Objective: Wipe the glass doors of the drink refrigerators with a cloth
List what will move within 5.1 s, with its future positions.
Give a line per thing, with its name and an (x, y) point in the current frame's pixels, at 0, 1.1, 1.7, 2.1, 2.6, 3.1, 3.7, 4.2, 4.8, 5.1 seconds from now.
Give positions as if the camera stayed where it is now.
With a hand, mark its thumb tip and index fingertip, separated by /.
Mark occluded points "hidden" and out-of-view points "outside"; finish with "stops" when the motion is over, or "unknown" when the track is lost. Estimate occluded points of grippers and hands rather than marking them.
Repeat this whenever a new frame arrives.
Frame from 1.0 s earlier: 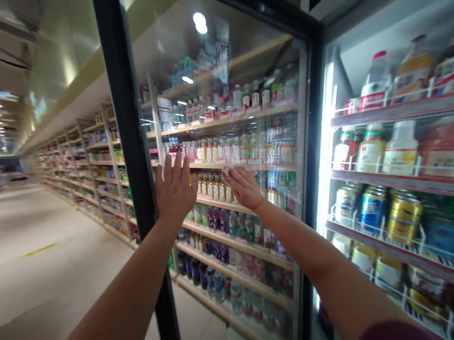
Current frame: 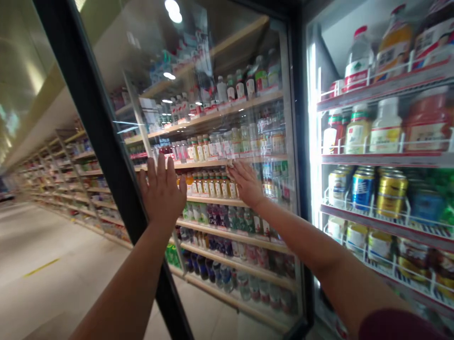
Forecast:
small white cloth: (232, 166) (225, 174) (231, 164) (235, 163) (224, 175) (224, 171) (238, 163) (226, 175) (228, 165) (226, 170)
black-framed glass refrigerator door: (220, 179) (220, 173) (220, 166) stops
right hand: (237, 183)/(226, 173) (234, 186)/(221, 179) (237, 180)/(224, 170) (240, 179)/(228, 168) (235, 185)/(220, 177) (235, 182)/(220, 175) (243, 178)/(231, 165) (236, 186)/(221, 178) (235, 181)/(222, 172) (235, 182)/(223, 173)

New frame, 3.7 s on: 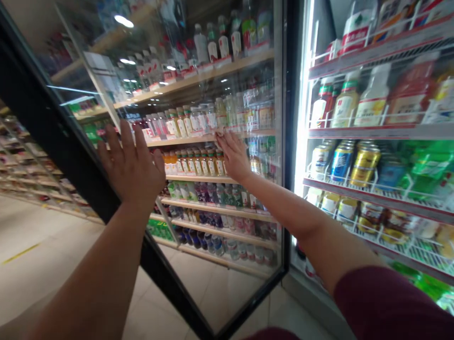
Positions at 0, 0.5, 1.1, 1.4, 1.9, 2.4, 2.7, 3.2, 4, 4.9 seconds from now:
small white cloth: (221, 136) (208, 149) (210, 138) (207, 144) (232, 127) (240, 130) (243, 127) (253, 123) (257, 117) (210, 122)
black-framed glass refrigerator door: (199, 140) (199, 140) (199, 140) (200, 141) (197, 140) (196, 143) (197, 143) (204, 141) (209, 137) (205, 142)
right hand: (227, 153)/(212, 138) (219, 162)/(202, 152) (217, 156)/(203, 147) (218, 157)/(204, 148) (233, 145)/(222, 131) (240, 147)/(231, 132) (242, 144)/(233, 129) (250, 141)/(244, 126) (254, 135)/(250, 120) (217, 135)/(203, 119)

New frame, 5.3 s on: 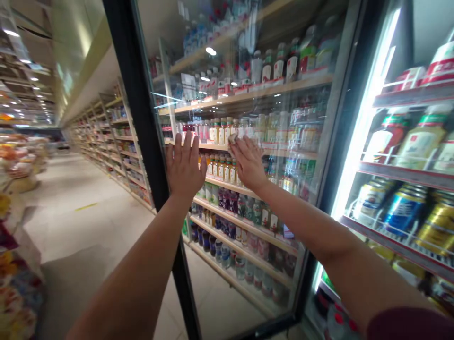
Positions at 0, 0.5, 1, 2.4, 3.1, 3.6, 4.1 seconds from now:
small white cloth: (235, 142) (213, 142) (221, 132) (266, 130) (301, 134) (284, 155) (286, 146)
black-framed glass refrigerator door: (248, 157) (248, 156) (247, 157) (249, 155) (250, 155) (253, 159) (258, 163)
left hand: (206, 158)/(198, 136) (205, 158)/(198, 136) (205, 159)/(198, 136) (205, 160)/(199, 136) (207, 158)/(198, 137) (208, 160)/(199, 137) (207, 171)/(201, 152)
right hand: (242, 154)/(229, 139) (222, 155)/(207, 143) (230, 151)/(215, 138) (271, 143)/(261, 128) (295, 154)/(292, 138) (287, 168)/(280, 154) (283, 164)/(277, 148)

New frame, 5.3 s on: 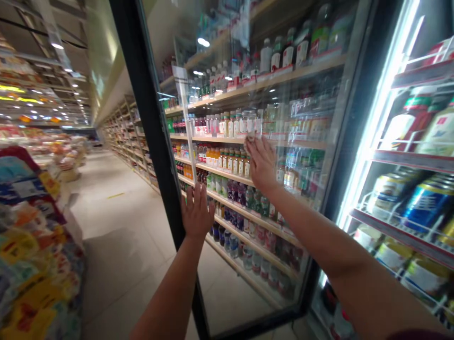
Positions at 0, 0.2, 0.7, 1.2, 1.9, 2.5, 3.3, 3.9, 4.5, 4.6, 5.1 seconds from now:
small white cloth: (252, 141) (226, 181) (248, 176) (278, 159) (311, 162) (309, 155) (249, 164) (227, 194) (231, 200) (235, 190) (242, 200)
right hand: (251, 163)/(241, 147) (237, 186)/(222, 180) (256, 188)/(243, 182) (277, 177)/(270, 165) (307, 173)/(309, 160) (302, 169)/(304, 156) (253, 182)/(242, 173) (233, 202)/(222, 197) (238, 212)/(227, 208) (241, 208)/(230, 204) (250, 208)/(238, 204)

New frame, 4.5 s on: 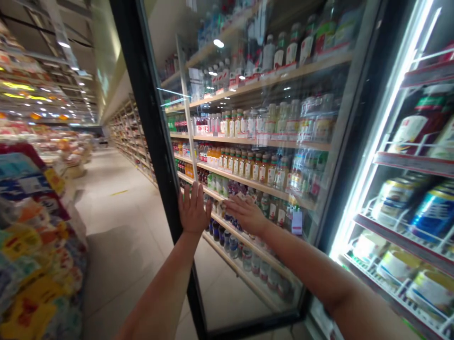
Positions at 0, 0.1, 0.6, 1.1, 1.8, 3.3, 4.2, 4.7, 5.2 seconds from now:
small white cloth: (228, 203) (233, 193) (240, 203) (254, 202) (309, 184) (252, 200) (207, 200) (210, 209) (199, 160)
left hand: (210, 200)/(201, 184) (210, 200)/(201, 184) (210, 201)/(202, 185) (210, 200)/(202, 185) (211, 195)/(203, 181) (210, 196)/(203, 181) (211, 203)/(210, 190) (217, 218)/(218, 204) (210, 172)/(211, 156)
right hand: (235, 215)/(224, 211) (239, 211)/(227, 207) (248, 211)/(236, 207) (263, 209)/(251, 205) (300, 194)/(304, 180) (257, 209)/(246, 199) (242, 193)/(239, 177) (247, 195)/(245, 179) (247, 196)/(244, 182)

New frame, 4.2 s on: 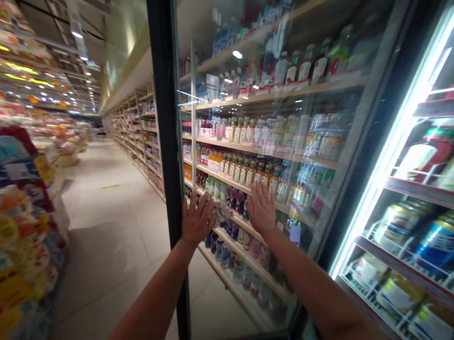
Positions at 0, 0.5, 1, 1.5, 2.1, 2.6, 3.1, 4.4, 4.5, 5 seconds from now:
small white cloth: (211, 210) (214, 219) (209, 167) (230, 172) (213, 130) (206, 114) (214, 84) (276, 153) (274, 134) (283, 125)
black-framed glass refrigerator door: (262, 161) (263, 160) (263, 159) (259, 157) (255, 156) stops
left hand: (215, 212)/(216, 199) (219, 229)/(222, 215) (217, 180)/(222, 165) (226, 181)/(239, 171) (224, 157)/(230, 139) (221, 143)/(226, 124) (225, 117)/(233, 101) (261, 156)/(276, 155) (263, 148)/(277, 145) (276, 145)/(288, 140)

